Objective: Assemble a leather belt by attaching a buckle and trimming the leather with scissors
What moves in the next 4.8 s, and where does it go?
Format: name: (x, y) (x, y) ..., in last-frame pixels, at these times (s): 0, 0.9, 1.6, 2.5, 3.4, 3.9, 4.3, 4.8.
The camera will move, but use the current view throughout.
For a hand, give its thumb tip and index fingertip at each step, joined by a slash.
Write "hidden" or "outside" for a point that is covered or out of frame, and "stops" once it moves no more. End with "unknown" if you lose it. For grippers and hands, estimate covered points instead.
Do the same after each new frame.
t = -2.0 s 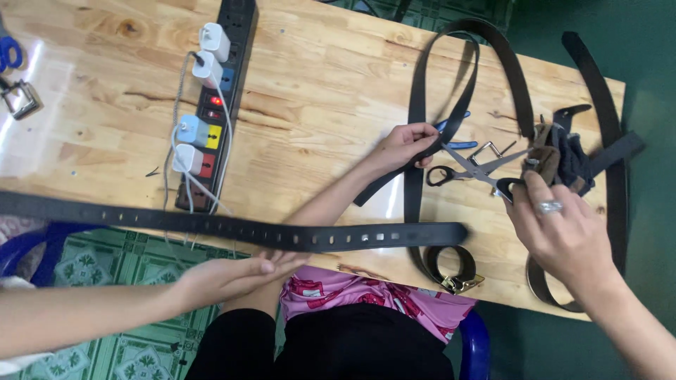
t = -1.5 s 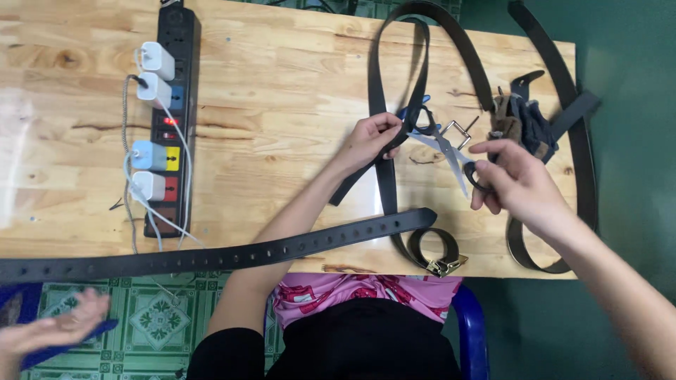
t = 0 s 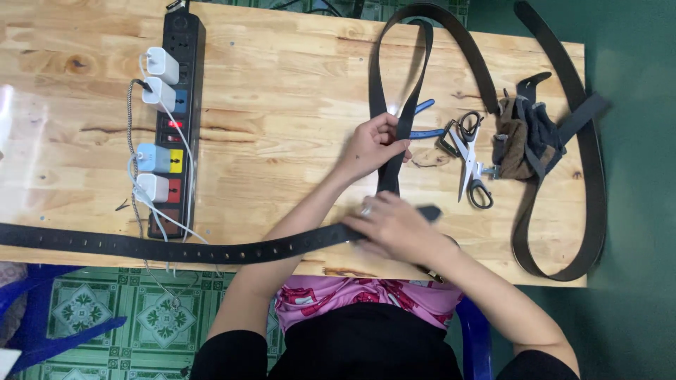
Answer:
wide black perforated belt: (222, 253) (356, 157) (369, 147) (421, 137) (375, 133) stops
narrow black leather strap: (412, 100) (420, 98) (411, 92) (415, 93) (395, 95) stops
left hand: (410, 144)/(405, 131) (421, 174)/(420, 133) (407, 157)/(413, 125) (403, 165)/(416, 129) (411, 146)/(412, 111) (412, 152)/(418, 120) (409, 154)/(418, 124) (402, 152)/(417, 123)
right hand: (358, 243)/(343, 220) (477, 129)/(475, 118) (499, 128)/(501, 126) (587, 133)/(600, 122) (485, 138)/(470, 144) (424, 156)/(420, 148) (436, 150)/(431, 122) (430, 154)/(428, 129)

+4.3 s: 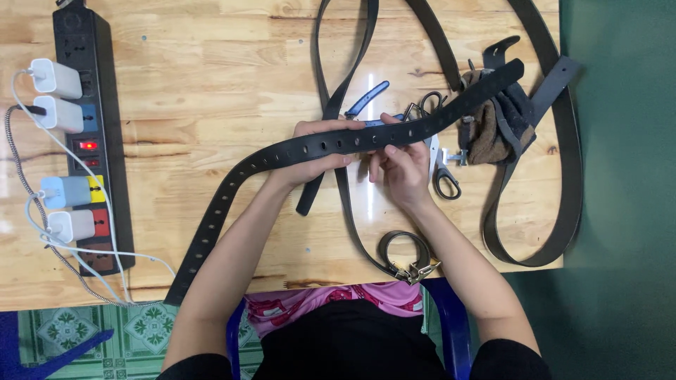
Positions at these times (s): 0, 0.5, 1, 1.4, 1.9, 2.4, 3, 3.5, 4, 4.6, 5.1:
left hand: (356, 161)/(362, 125) (347, 161)/(361, 125) (334, 161)/(355, 122) (330, 160)/(351, 114) (363, 158)/(366, 118) (367, 147)/(359, 152) (360, 149)/(356, 152) (365, 152)/(353, 150) (363, 149)/(350, 153) (351, 148)/(351, 155) (358, 158)/(348, 166)
right hand: (388, 151)/(382, 118) (383, 156)/(378, 127) (408, 139)/(403, 113) (399, 144)/(396, 116) (396, 142)/(393, 114) (387, 142)/(383, 117) (391, 145)/(376, 148) (388, 141)/(394, 111) (386, 149)/(395, 127) (374, 160)/(392, 112) (373, 160)/(385, 130)

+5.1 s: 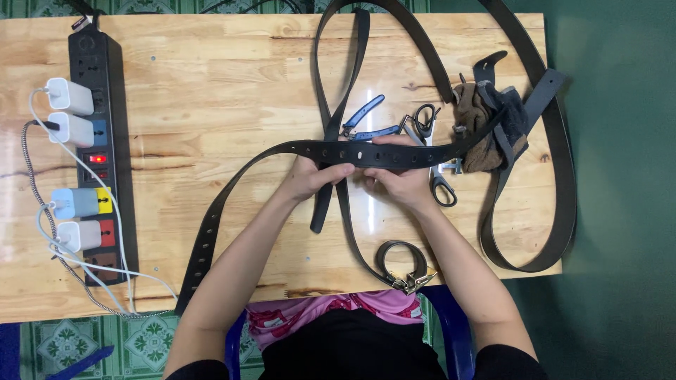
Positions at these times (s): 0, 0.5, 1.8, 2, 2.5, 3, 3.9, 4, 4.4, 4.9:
left hand: (355, 166)/(346, 174) (363, 163)/(350, 164) (363, 176)/(365, 140) (365, 176)/(365, 140) (363, 176)/(361, 141) (362, 177)/(361, 144) (362, 183)/(364, 149) (360, 180)/(363, 148) (362, 183)/(363, 150) (360, 174)/(358, 138)

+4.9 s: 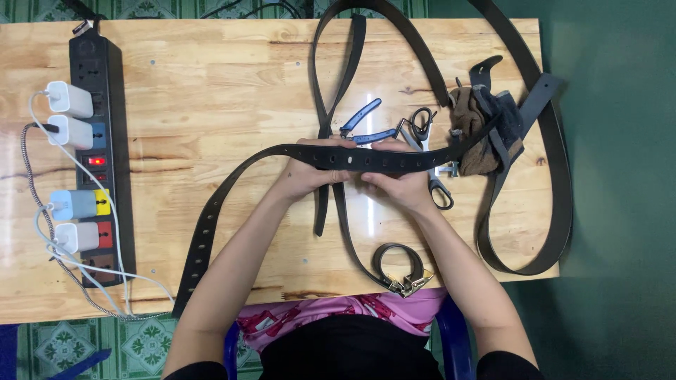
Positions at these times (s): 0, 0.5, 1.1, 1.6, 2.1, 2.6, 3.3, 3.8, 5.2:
narrow black leather strap: (328, 118) (323, 116) (327, 115) (328, 116) (327, 117) (327, 118) (324, 116) (327, 117) (338, 131)
left hand: (356, 176)/(355, 141) (352, 174)/(352, 137) (350, 181)/(351, 144) (351, 183)/(352, 147) (351, 182)/(352, 145) (351, 183)/(353, 144) (349, 180)/(351, 142) (359, 186)/(361, 139) (363, 180)/(353, 173)

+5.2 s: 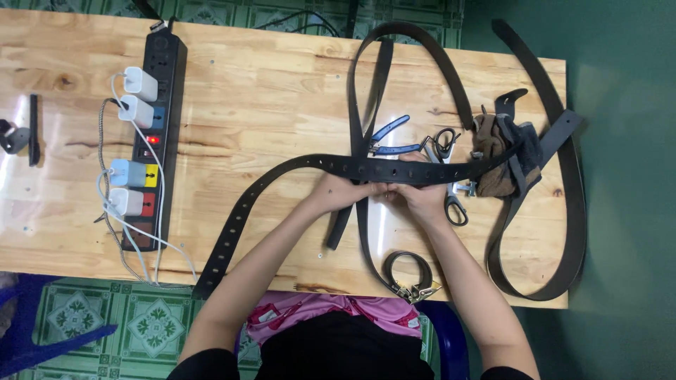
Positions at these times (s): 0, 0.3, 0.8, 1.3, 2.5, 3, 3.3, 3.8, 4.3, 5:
wide black perforated belt: (341, 166) (348, 170) (326, 180) (307, 228) hidden outside outside outside outside hidden
narrow black leather strap: (367, 142) (342, 170) (343, 174) (334, 179) (318, 178) (318, 178) (318, 178) (318, 178) (316, 171) (325, 147)
left hand: (386, 186)/(377, 179) (333, 240)/(354, 219) (309, 272)/(316, 244) (304, 271)/(304, 248) unknown
right hand: (389, 183)/(404, 158) (381, 188)/(393, 162) (379, 189)/(391, 162) (354, 213)/(347, 167) (253, 285)/(226, 270) (366, 209)/(352, 193) (388, 199)/(380, 188) (417, 172)/(413, 179) (443, 162)/(441, 175) (516, 146)/(499, 159)

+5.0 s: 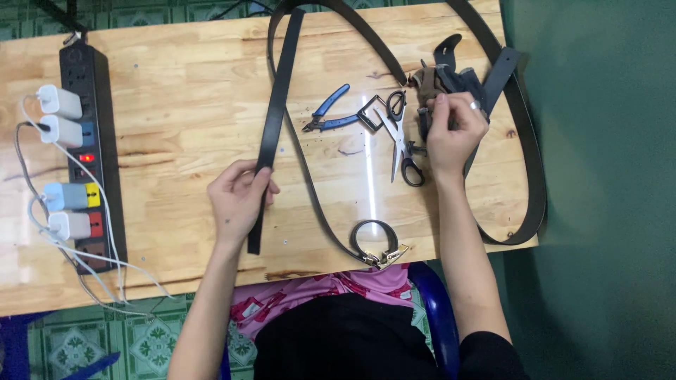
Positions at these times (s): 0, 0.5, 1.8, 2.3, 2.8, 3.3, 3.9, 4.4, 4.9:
narrow black leather strap: (271, 132) (308, 100) (337, 97) (338, 96) (338, 96) (334, 101) (339, 102) (324, 97) (316, 99)
small silver buckle clasp: hidden (410, 144) (315, 128) (314, 126) (311, 126) (305, 129) (303, 134) (296, 124) (293, 125)
left hand: (267, 170)/(265, 161) (301, 126)/(300, 113) (309, 136)/(314, 120) (310, 134)/(315, 116) (309, 133)/(308, 112) (317, 145)/(315, 126) (314, 146)/(316, 131) (302, 133)/(304, 120) (301, 130)/(299, 116)
right hand: (443, 91)/(430, 107) (416, 150)/(418, 144) (327, 129)/(322, 115) (325, 132)/(323, 116) (323, 132)/(321, 121) (318, 141)/(315, 123) (314, 142)/(314, 130) (314, 128)/(312, 117) (313, 124)/(318, 126)

